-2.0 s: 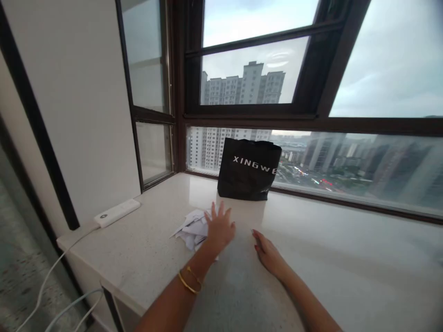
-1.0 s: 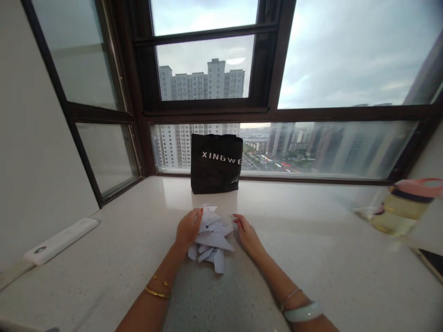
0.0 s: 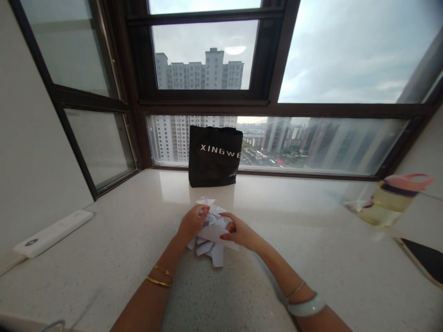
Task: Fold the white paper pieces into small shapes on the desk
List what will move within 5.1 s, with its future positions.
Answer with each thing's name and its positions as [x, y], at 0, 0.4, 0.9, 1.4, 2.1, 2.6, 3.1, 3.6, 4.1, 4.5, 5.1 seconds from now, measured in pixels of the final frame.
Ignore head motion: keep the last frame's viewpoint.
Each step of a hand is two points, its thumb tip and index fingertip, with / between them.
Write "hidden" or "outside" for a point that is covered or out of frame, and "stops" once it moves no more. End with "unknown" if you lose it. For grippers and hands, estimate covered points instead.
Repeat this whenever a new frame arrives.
white paper boat: [217, 234] [221, 207] [223, 216] [221, 210] [224, 209] [199, 201] [204, 205] [208, 212] [208, 213] hidden hidden
white paper boat: hidden hidden hidden hidden [222, 225] [218, 228] [241, 221] [225, 221] [223, 202] [217, 216] [218, 218]
left hand: [207, 210]/[209, 209] [202, 199]/[211, 207] [219, 214]/[217, 206] [226, 225]/[225, 205] [215, 208]/[214, 201] [199, 201]/[200, 200] [206, 204]/[207, 201] [221, 215]/[221, 211] [222, 222]/[223, 211] [224, 227]/[227, 217] [221, 219]/[225, 216]
right hand: [220, 238]/[218, 217] [235, 211]/[234, 211] [235, 210]/[240, 199] [230, 214]/[231, 205] [233, 210]/[237, 214] [228, 223]/[233, 224] [249, 202]/[247, 202] [233, 210]/[240, 201] [237, 208]/[232, 206] [231, 213]/[225, 213] [230, 215]/[223, 214]

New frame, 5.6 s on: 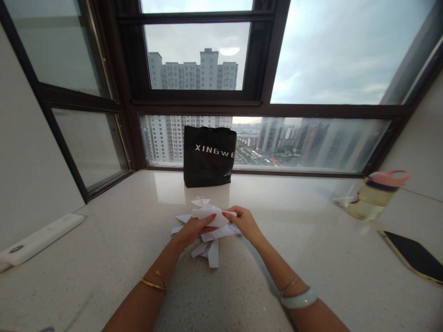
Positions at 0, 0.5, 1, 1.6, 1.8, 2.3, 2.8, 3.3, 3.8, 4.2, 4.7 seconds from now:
white paper boat: hidden [194, 198] [194, 200] [204, 210] [203, 209] [211, 213] [220, 218] [230, 224] [256, 255] [257, 250] [245, 205]
white paper boat: [213, 217] [194, 198] [194, 200] [204, 210] [203, 209] [211, 213] [220, 218] [230, 224] [256, 254] [257, 250] [245, 205]
white paper boat: [220, 233] [217, 231] [218, 214] [225, 209] [223, 210] [219, 215] [217, 218] [230, 224] [256, 255] [256, 250] [245, 205]
left hand: [216, 217]/[218, 214] [194, 201]/[196, 200] [195, 203]/[196, 202] [216, 215]/[218, 215] [216, 215]/[218, 214] [218, 220]/[221, 221] [219, 219]/[222, 220] [221, 218]/[225, 220] [255, 260]/[245, 253] [251, 252]/[238, 246] [209, 214]/[205, 221]
right hand: [224, 213]/[225, 217] [225, 239]/[218, 221] [228, 217]/[221, 215] [232, 213]/[226, 204] [230, 211]/[224, 208] [229, 212]/[224, 210] [226, 215]/[219, 213] [237, 222]/[236, 227] [260, 252]/[254, 253] [259, 246]/[259, 251] [254, 204]/[254, 205]

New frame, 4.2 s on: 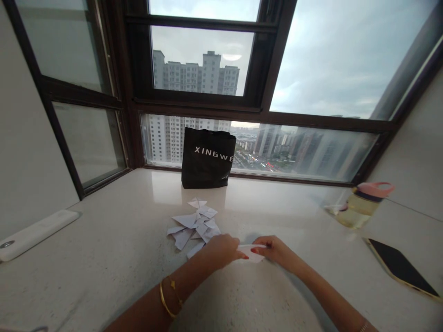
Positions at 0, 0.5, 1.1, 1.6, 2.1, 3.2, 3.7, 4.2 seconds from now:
white paper boat: [251, 253] [241, 208] [246, 208] stops
white paper boat: [251, 253] [241, 209] hidden hidden hidden hidden hidden hidden
white paper boat: [251, 253] [241, 209] hidden hidden hidden hidden hidden hidden
folded white paper square: hidden hidden hidden [204, 215] [196, 207] [197, 206] [212, 221] [214, 223]
folded white paper square: hidden hidden hidden hidden [210, 214] [218, 209] stops
left hand: [245, 255]/[233, 248] [206, 216]/[202, 222] [188, 207]/[187, 215] [203, 209]/[204, 209] [193, 207]/[195, 201] [201, 209]/[199, 206] [211, 213]/[216, 213] [212, 212]/[218, 219]
right hand: [253, 249]/[253, 254] [250, 208]/[249, 208] [220, 217]/[226, 222] [214, 205]/[215, 213] [213, 208]/[218, 210] [225, 208]/[224, 208] [230, 208]/[227, 206] [224, 212]/[228, 208]

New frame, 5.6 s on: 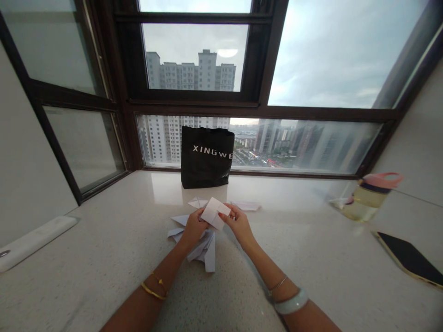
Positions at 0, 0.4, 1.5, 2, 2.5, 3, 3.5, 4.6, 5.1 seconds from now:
folded white paper square: [215, 213] [216, 214] [216, 214] [226, 212] [224, 212] [225, 209] [224, 209] [217, 213] [217, 215]
small creased white paper: [198, 203] [198, 203] [198, 203] [203, 204] [201, 201] [202, 198] hidden [211, 224] hidden
left hand: [209, 224]/[214, 214] [212, 223]/[216, 212] [211, 215]/[205, 199] [203, 207]/[199, 195] [201, 209]/[203, 205] [204, 202]/[204, 197] [201, 201]/[204, 199] [206, 210]/[214, 211] [211, 212]/[215, 212]
right hand: [220, 215]/[221, 207] [220, 217]/[221, 209] [220, 215]/[218, 211] [231, 211]/[233, 217] [230, 210]/[235, 219] [232, 207]/[236, 215] [231, 208]/[232, 214] [222, 211]/[222, 214] [220, 213]/[222, 216]

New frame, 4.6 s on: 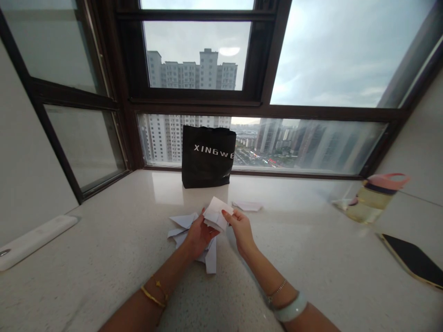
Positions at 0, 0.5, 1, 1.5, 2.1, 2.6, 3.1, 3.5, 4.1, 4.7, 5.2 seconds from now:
folded white paper square: [218, 213] [218, 216] [217, 212] [210, 220] [213, 224] [214, 223] [209, 230] [212, 227] [250, 218] [255, 218] [255, 218]
left hand: [206, 210]/[215, 211] [212, 212]/[216, 213] [209, 209]/[216, 206] [218, 227]/[218, 233] [212, 217]/[215, 238] unknown
right hand: [223, 211]/[223, 215] [221, 213]/[223, 217] [221, 214]/[222, 219] [216, 220]/[219, 223] [218, 218]/[218, 221] [219, 216]/[219, 221] [214, 220]/[212, 224] [219, 218]/[220, 224] [255, 215]/[257, 218] [217, 225]/[220, 216] [216, 227]/[218, 222]

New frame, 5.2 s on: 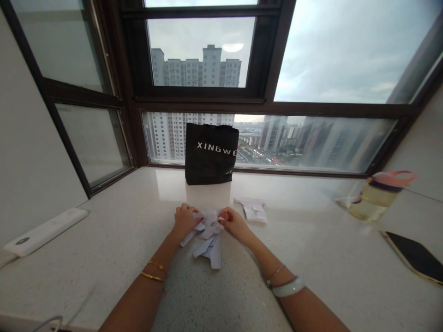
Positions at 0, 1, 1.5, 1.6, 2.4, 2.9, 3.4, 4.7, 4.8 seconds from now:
white paper airplane: [213, 221] [220, 208] [224, 205] [224, 203] [221, 207] [220, 210] [218, 215] [207, 205] [211, 205]
white paper airplane: [190, 236] [190, 236] [182, 211] [184, 200] [210, 200] [208, 208] [211, 208] [202, 204] [209, 204]
white paper airplane: hidden [202, 250] [202, 250] [202, 250] [202, 250] [202, 250] [202, 250] [216, 218] [217, 218]
left hand: [201, 218]/[198, 214] [203, 208]/[201, 204] [186, 202]/[183, 202] [182, 194]/[181, 193] [210, 205]/[214, 199] [208, 204]/[219, 208] [219, 216]/[223, 210] [208, 208]/[213, 209] [212, 210]/[220, 216]
right hand: [218, 221]/[220, 217] [224, 208]/[224, 210] [229, 205]/[229, 210] [230, 204]/[230, 211] [226, 207]/[222, 205] [228, 206]/[226, 205] [223, 210]/[224, 209] [225, 216]/[216, 210] [224, 214]/[219, 202]

